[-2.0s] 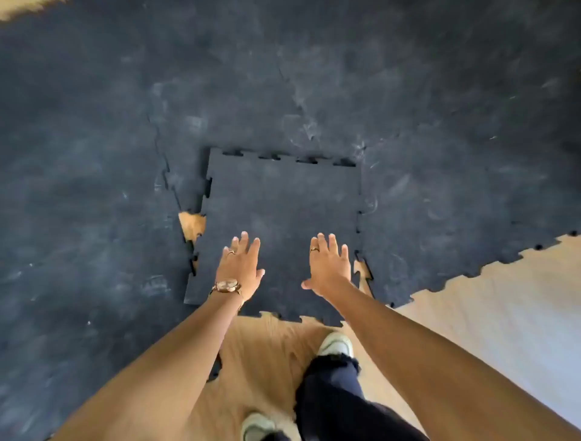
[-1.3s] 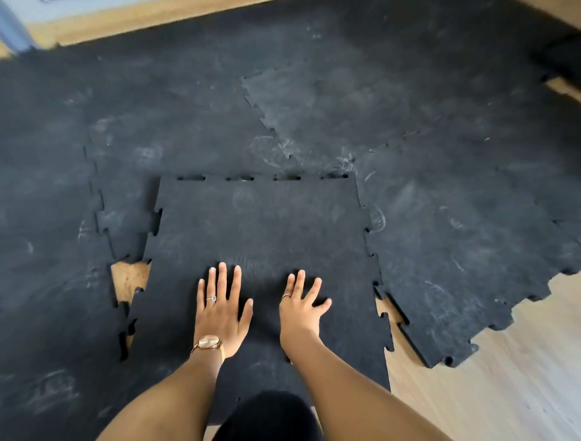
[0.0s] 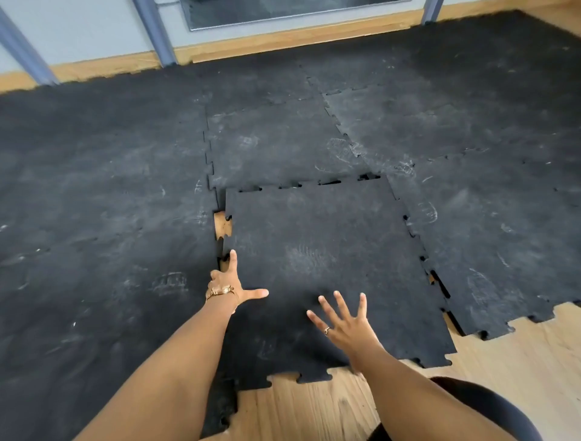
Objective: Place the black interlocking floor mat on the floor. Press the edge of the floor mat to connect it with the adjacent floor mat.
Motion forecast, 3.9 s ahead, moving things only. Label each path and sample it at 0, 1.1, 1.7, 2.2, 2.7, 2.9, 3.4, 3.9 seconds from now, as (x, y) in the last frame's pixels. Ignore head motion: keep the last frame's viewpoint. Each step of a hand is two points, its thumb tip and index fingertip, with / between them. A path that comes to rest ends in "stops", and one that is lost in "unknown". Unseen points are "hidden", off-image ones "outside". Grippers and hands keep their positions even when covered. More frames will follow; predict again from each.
black interlocking floor mat: (323, 268) (310, 288) (309, 287) (324, 278) (325, 276) (323, 274) (309, 275) (302, 272)
left hand: (269, 294)/(232, 250) (263, 313)/(222, 276) (273, 299)/(228, 281) (297, 309)/(234, 287) (302, 300)/(237, 291) (296, 290)/(239, 291) (276, 290)/(238, 296) (345, 261)/(306, 246)
right hand: (353, 349)/(313, 306) (336, 315)/(356, 272) (369, 300)/(452, 301) (401, 292)/(461, 295) (398, 294)/(461, 290) (396, 295)/(460, 290) (401, 295)/(451, 290) (398, 297)/(449, 288)

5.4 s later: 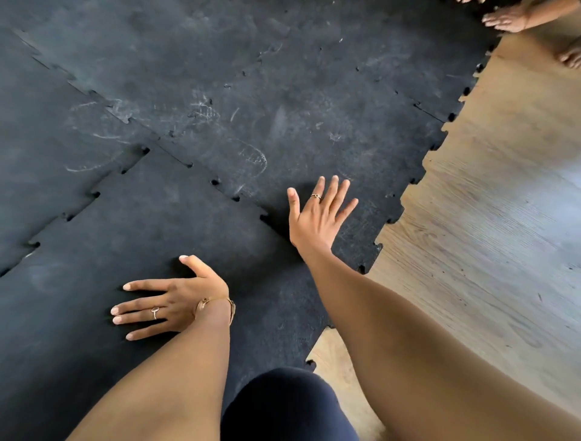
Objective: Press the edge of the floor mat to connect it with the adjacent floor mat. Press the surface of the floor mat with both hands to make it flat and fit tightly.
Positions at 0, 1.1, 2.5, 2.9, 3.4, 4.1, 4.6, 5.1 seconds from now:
black interlocking floor mat: (136, 318) (160, 335) (134, 316) (137, 319) (128, 314) (131, 307) (131, 306) (136, 303)
left hand: (184, 261)/(137, 290) (183, 261)/(133, 288) (168, 221)/(136, 206) (173, 227)/(140, 212) (173, 226)/(142, 213) (169, 223)/(143, 214) (91, 151)/(71, 143) (110, 140)/(72, 133)
right hand: (293, 191)/(325, 179) (285, 193)/(306, 179) (228, 158)/(249, 143) (145, 167)/(138, 135) (144, 181)/(138, 147) (87, 145)/(87, 115) (107, 128)/(99, 101) (115, 119)/(122, 101)

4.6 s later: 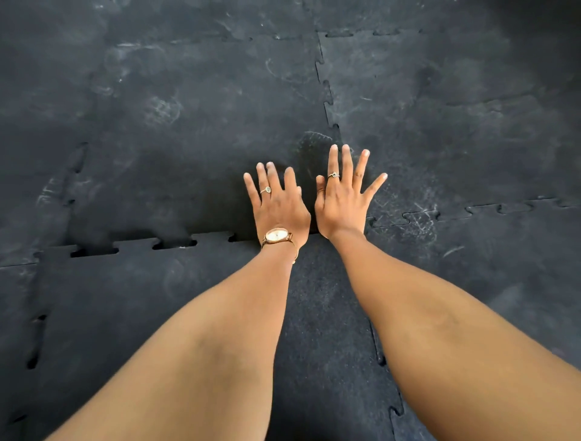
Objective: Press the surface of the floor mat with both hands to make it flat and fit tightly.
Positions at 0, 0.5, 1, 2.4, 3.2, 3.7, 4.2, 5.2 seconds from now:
black interlocking floor mat: (209, 364) (214, 356) (215, 352) (219, 357) (211, 363) (213, 368) (211, 380) (181, 379)
left hand: (295, 188)/(286, 168) (317, 189)/(294, 158) (305, 176)/(293, 164) (225, 176)/(206, 149) (161, 188)/(134, 161) (160, 191)/(144, 165) (55, 264)/(54, 241) (72, 193)/(29, 150)
right hand: (324, 177)/(340, 148) (337, 172)/(356, 156) (336, 172)/(352, 159) (270, 233)/(308, 222) (253, 235)/(292, 221) (150, 297)/(188, 264) (144, 297)/(179, 263) (144, 298)/(182, 263)

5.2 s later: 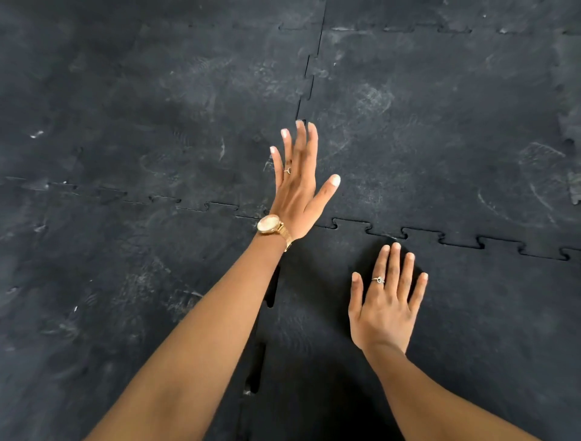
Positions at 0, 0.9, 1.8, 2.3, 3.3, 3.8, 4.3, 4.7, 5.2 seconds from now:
black interlocking floor mat: (422, 364) (417, 363) (412, 368) (406, 379) (422, 427) (428, 435) (427, 433) (423, 425) (425, 439)
left hand: (337, 170)/(309, 125) (312, 249)/(268, 202) (325, 300)/(309, 250) (321, 304)/(314, 260) (304, 383)/(266, 338) outside/(267, 380) outside/(289, 434) outside outside/(290, 439)
right hand: (361, 275)/(392, 252) (360, 275)/(391, 250) (360, 275)/(390, 249) (361, 276)/(389, 251) (347, 335)/(378, 306) (339, 371)/(365, 321) (329, 386)/(358, 336) (325, 432)/(362, 338) outside/(358, 352)

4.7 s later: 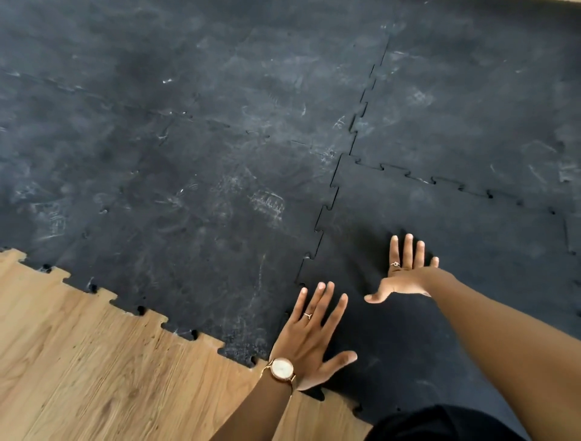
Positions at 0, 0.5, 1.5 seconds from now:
right hand: (362, 294)/(393, 248) (371, 331)/(395, 240) (387, 402)/(398, 298)

